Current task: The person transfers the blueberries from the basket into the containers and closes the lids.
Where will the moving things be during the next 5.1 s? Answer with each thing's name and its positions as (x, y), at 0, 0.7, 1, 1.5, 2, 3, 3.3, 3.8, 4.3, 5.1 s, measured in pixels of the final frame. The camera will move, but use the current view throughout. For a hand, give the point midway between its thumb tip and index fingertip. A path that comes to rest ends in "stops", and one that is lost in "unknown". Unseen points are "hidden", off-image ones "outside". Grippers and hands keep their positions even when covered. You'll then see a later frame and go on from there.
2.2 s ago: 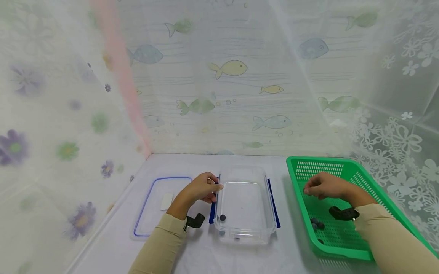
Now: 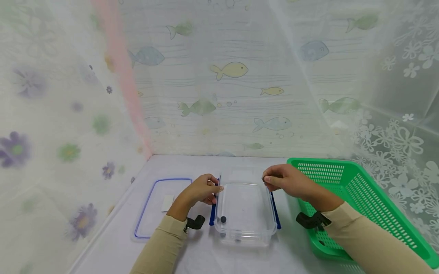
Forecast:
dark blueberry: (263, 180) (258, 184) (256, 186) (224, 238) stops
right hand: (262, 180) (255, 184) (255, 185) (256, 185) (266, 185) (296, 190) (302, 196) (309, 208) (311, 211) (308, 219)

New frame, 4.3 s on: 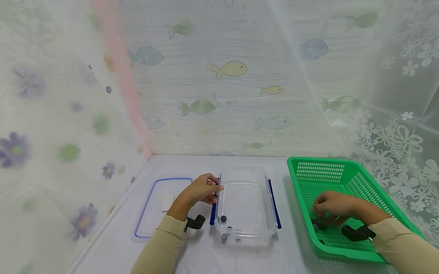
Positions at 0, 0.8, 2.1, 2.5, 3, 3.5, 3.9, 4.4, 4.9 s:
dark blueberry: hidden hidden hidden (308, 194) (299, 182) (286, 178) (276, 180) (269, 181) (263, 185)
right hand: (311, 210) (308, 218) (306, 207) (305, 195) (297, 183) (285, 179) (276, 179) (269, 181) (263, 184)

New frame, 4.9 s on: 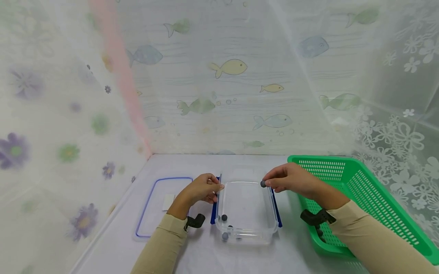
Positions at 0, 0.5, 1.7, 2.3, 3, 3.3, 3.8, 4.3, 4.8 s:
dark blueberry: (263, 183) (263, 185) (242, 210) stops
right hand: (263, 183) (262, 184) (286, 183) (307, 195) (314, 209) (312, 209) (311, 211) (314, 217) (316, 215)

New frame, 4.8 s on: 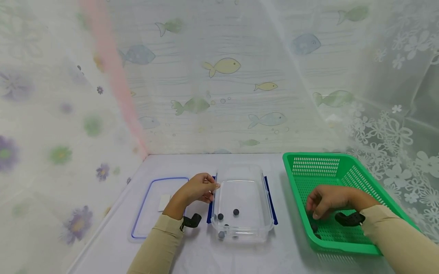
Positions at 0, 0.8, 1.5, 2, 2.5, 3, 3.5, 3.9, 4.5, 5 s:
dark blueberry: hidden (310, 208) (302, 189) (293, 183) (275, 181) (261, 183) (254, 185) (253, 185) (241, 215) (241, 215)
right hand: (310, 214) (307, 205) (299, 189) (291, 184) (274, 182) (260, 184) (252, 186) (252, 186) (252, 186) (260, 186)

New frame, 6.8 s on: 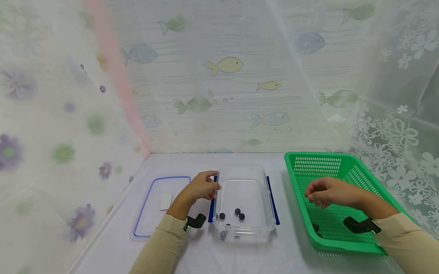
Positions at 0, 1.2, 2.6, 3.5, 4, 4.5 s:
right hand: (306, 197) (309, 216) (315, 231) (316, 230) (312, 219) (308, 199)

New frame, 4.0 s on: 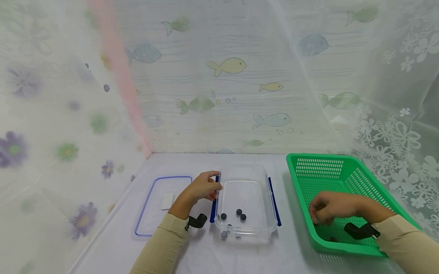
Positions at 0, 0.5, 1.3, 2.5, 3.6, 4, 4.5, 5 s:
dark blueberry: hidden (313, 204) (292, 191) (270, 177) (255, 236) stops
right hand: (314, 220) (310, 200) (291, 190) (270, 177) (269, 180) (278, 183) (298, 191) (310, 205)

